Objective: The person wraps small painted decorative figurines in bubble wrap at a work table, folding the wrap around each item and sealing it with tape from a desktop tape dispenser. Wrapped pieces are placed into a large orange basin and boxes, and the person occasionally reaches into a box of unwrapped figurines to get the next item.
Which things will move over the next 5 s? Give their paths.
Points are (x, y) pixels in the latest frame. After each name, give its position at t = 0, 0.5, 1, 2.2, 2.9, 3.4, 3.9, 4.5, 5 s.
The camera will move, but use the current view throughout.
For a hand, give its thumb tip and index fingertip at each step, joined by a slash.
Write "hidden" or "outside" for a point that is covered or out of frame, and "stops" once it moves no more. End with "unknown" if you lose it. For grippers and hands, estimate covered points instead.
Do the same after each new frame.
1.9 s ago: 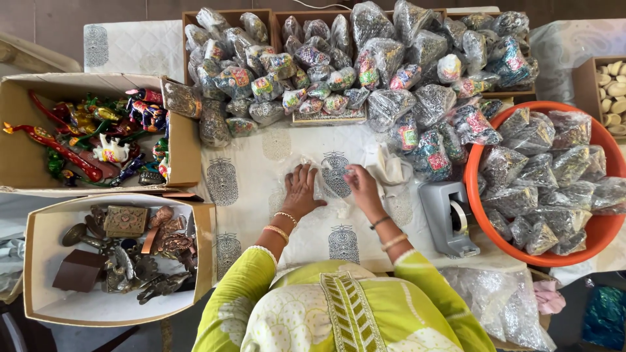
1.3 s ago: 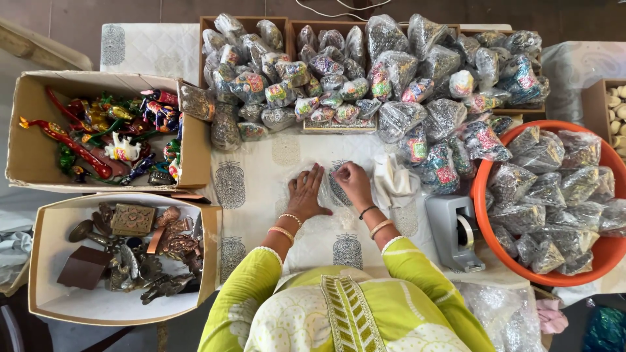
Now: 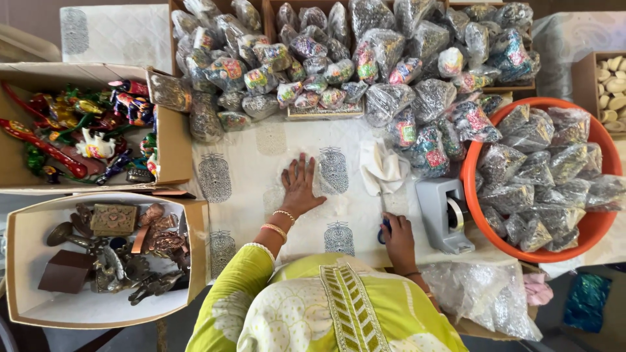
blue-handled scissors: (382, 224) (382, 224) (355, 245) (341, 227) (343, 223) (341, 213) (336, 207) (336, 208) (331, 199)
left hand: (325, 201)/(311, 158) (331, 204)/(309, 159) (331, 199)/(308, 160) (331, 194)/(308, 160) (325, 186)/(309, 160) (316, 182)/(308, 160) stops
right hand: (382, 226)/(384, 214) (380, 238)/(388, 214) (354, 258)/(354, 236) (341, 240)/(337, 228) (345, 231)/(339, 220) (340, 223)/(338, 212) (331, 224)/(337, 210) (335, 222)/(338, 206) (331, 212)/(333, 196)

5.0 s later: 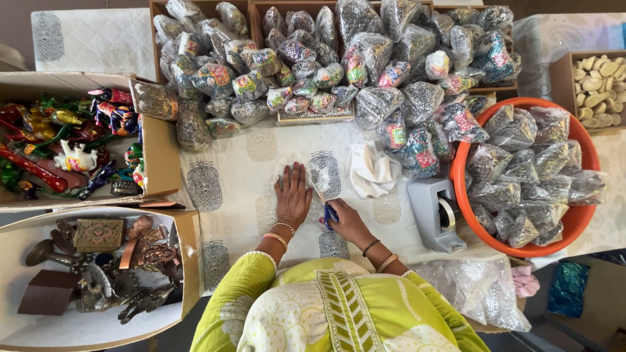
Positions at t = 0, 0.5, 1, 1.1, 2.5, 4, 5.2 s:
blue-handled scissors: (326, 206) (323, 199) (321, 193) (320, 191) (361, 190) stops
small clear bubble wrap offcut: hidden hidden (328, 169) (328, 169) (326, 130) (433, 277) hidden
left hand: (310, 191)/(301, 166) (312, 190)/(302, 166) (313, 190)/(301, 166) (313, 191)/(302, 166) (312, 189)/(301, 167) (326, 202)/(324, 175) (323, 203)/(312, 176)
right hand: (325, 220)/(328, 203) (317, 212)/(327, 204) (319, 205)/(325, 192) (315, 202)/(325, 192) (318, 133)/(333, 116) (422, 283)/(424, 279) (398, 246)/(400, 253)

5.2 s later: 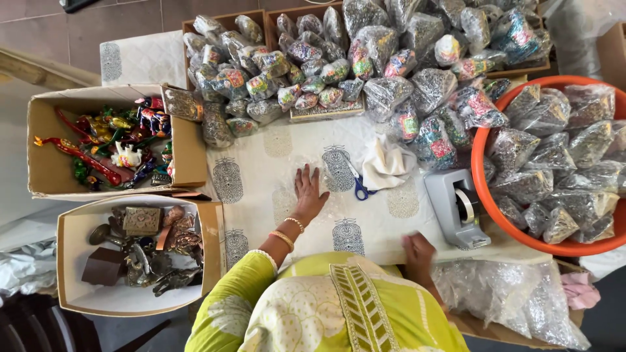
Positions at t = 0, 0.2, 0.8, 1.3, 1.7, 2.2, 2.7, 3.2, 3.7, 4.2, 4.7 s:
left hand: (328, 194)/(317, 168) (324, 195)/(317, 169) (297, 202)/(284, 176) (311, 210)/(303, 168) (310, 194)/(306, 169) (300, 191)/(288, 171) (291, 199)/(281, 186) (313, 198)/(316, 176) (313, 201)/(305, 162) (315, 200)/(308, 163) (315, 201)/(310, 172)
right hand: (403, 236)/(405, 244) (329, 201)/(334, 194) (343, 190)/(336, 180) (338, 213)/(340, 208) (345, 198)/(358, 203) (317, 203)/(314, 168) (319, 210)/(317, 166) (321, 211)/(315, 168) (337, 211)/(340, 179) (346, 186)/(352, 177) (339, 178)/(344, 172)

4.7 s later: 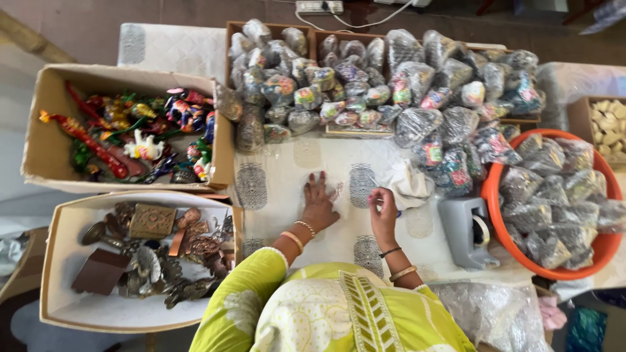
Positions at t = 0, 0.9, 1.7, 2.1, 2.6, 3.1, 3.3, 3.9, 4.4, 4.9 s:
green painted elephant figurine: (80, 156) (80, 156) (80, 156) (80, 156) (98, 155) (99, 148) (102, 148) (289, 179) (343, 186) (343, 188)
white wiping cloth: (409, 184) (409, 184) (409, 184) (409, 184) (409, 184) (409, 184) (409, 184) (409, 184) (409, 184) (405, 168)
left hand: (337, 216)/(336, 187) (337, 215)/(340, 186) (311, 224)/(307, 212) (143, 150)/(131, 145) (114, 154)/(112, 153) (94, 146)/(93, 149) (101, 148)/(102, 139) (281, 180)/(281, 172) (340, 185)/(339, 178) (337, 188)/(338, 179)
right hand: (370, 197)/(376, 192) (342, 196)/(347, 190) (331, 215)/(335, 185) (332, 210)/(336, 183) (333, 210)/(337, 183) (334, 207)/(338, 181) (335, 206)/(338, 181) (327, 198)/(333, 170) (359, 196)/(359, 183) (406, 174)/(409, 170)

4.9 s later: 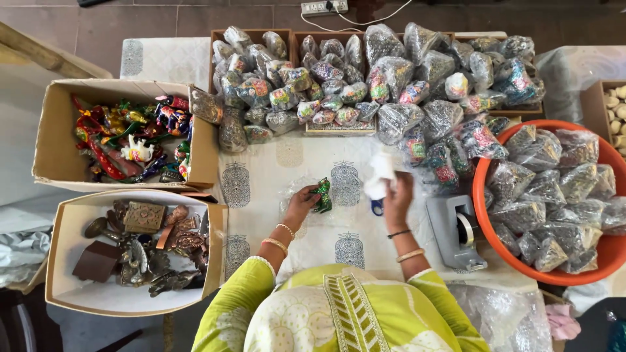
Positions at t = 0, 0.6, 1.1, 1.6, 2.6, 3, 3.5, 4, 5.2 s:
green painted elephant figurine: (322, 196) (315, 202) (316, 189) (311, 191) (311, 186) (312, 197) stops
white wiping cloth: (382, 172) (305, 183) (339, 200) (322, 186) (314, 194) (418, 183) (408, 188) stops
clear bubble wrap sheet: (309, 199) (309, 199) (309, 199) (309, 199) (309, 199) (309, 199) (317, 201) (324, 202) (322, 200)
left hand: (319, 195)/(320, 186) (315, 197)/(317, 196) (314, 194)/(315, 184) (312, 195)/(315, 186) (311, 196)/(309, 185) (316, 201)/(311, 181) (319, 201)/(309, 184) (315, 202)/(304, 186) (319, 204)/(307, 191)
right hand: (383, 178)/(387, 173) (322, 192)/(314, 181) (357, 218)/(352, 214) (318, 196)/(321, 185) (327, 219)/(319, 213) (412, 209)/(419, 197) (340, 200)/(337, 191) (349, 203)/(350, 194) (339, 202)/(343, 185)

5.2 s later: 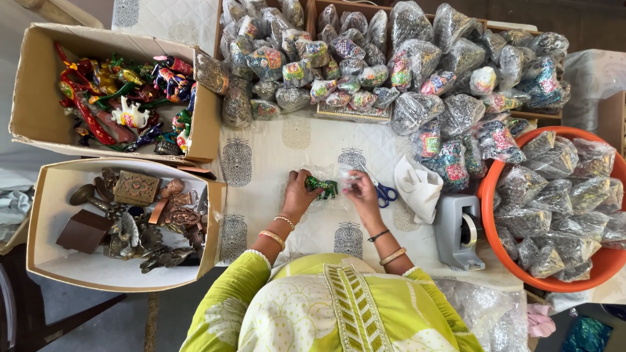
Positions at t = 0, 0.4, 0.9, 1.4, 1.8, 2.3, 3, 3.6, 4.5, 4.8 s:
clear bubble wrap sheet: (324, 186) (317, 185) (310, 183) (317, 182) (321, 179) (326, 184) (323, 186) (322, 185) (318, 201) (320, 202)
left hand: (321, 191)/(310, 176) (316, 189)/(307, 174) (297, 182)/(289, 165) (316, 178)/(315, 174) (320, 198)/(324, 178) (320, 200)/(325, 182) (320, 199)/(325, 185) (320, 199)/(324, 188) (308, 188)/(321, 181) (310, 190)/(321, 184)
right hand: (342, 191)/(349, 174) (326, 195)/(326, 176) (319, 186)/(321, 171) (322, 186)/(325, 170) (331, 181)/(332, 170) (323, 173)/(327, 157) (321, 170)/(325, 170) (326, 179)/(322, 174) (333, 198)/(325, 191) (330, 196)/(326, 190)

